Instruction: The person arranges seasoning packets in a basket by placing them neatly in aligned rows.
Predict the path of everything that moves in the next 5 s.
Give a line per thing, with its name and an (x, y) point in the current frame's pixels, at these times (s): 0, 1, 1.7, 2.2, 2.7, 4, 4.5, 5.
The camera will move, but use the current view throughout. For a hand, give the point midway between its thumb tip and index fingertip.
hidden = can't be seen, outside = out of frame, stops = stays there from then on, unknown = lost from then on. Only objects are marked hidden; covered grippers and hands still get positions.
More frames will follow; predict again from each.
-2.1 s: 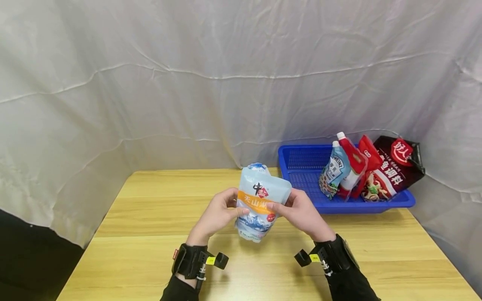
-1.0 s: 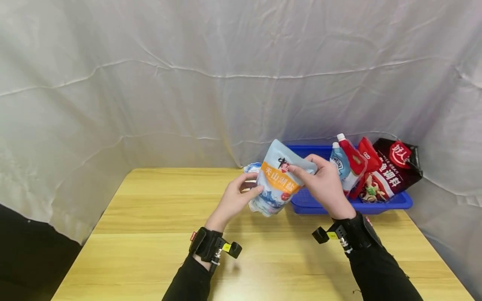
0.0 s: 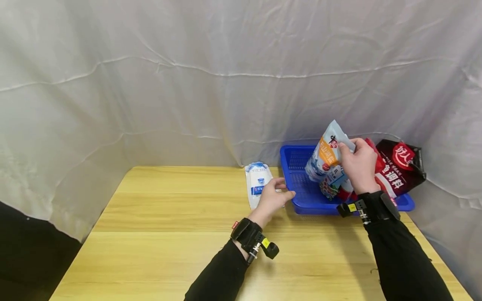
light blue salt pouch with orange band: (328, 154) (323, 165) (323, 172) (323, 173) (328, 172) stops
left hand: (291, 186) (292, 188) (292, 188) (292, 188) (292, 189) (252, 176) (257, 179) (253, 178)
right hand: (344, 143) (337, 149) (336, 157) (328, 162) (306, 201) (302, 207) (302, 207) unknown

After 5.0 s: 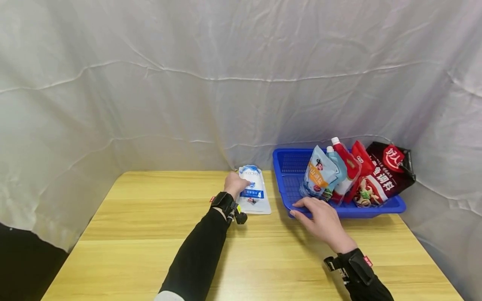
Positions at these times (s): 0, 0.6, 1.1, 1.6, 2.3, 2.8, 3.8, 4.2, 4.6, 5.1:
white salt pouch with blue band: (254, 190) (247, 192) (241, 191) (242, 193) (251, 206) (252, 208) (254, 221) (253, 221) (249, 211) (248, 196)
left hand: (246, 181) (240, 180) (231, 177) (231, 177) (240, 186) (242, 189) (248, 189) (246, 188) (236, 182) (226, 173)

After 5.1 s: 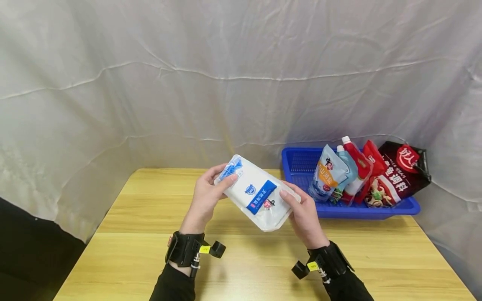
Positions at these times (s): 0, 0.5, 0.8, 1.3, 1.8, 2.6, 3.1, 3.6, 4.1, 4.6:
white salt pouch with blue band: (256, 194) (262, 191) (264, 192) (267, 193) (268, 202) (266, 185) (269, 180) (272, 181) (271, 188) (263, 198)
left hand: (235, 171) (237, 171) (239, 172) (242, 177) (245, 191) (241, 184) (245, 184) (249, 186) (252, 190) (254, 195)
right hand: (280, 188) (274, 192) (275, 191) (279, 192) (280, 199) (283, 185) (279, 187) (282, 186) (281, 193) (275, 201)

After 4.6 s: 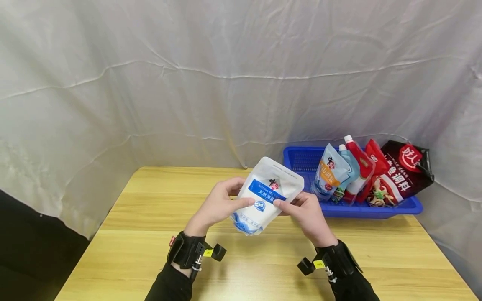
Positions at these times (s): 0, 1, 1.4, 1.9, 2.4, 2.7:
white salt pouch with blue band: (265, 196) (262, 190) (258, 197) (265, 207) (274, 214) hidden
left hand: (256, 193) (252, 185) (249, 182) (260, 193) (270, 197) unknown
right hand: (277, 199) (269, 199) (266, 204) (280, 192) (285, 196) unknown

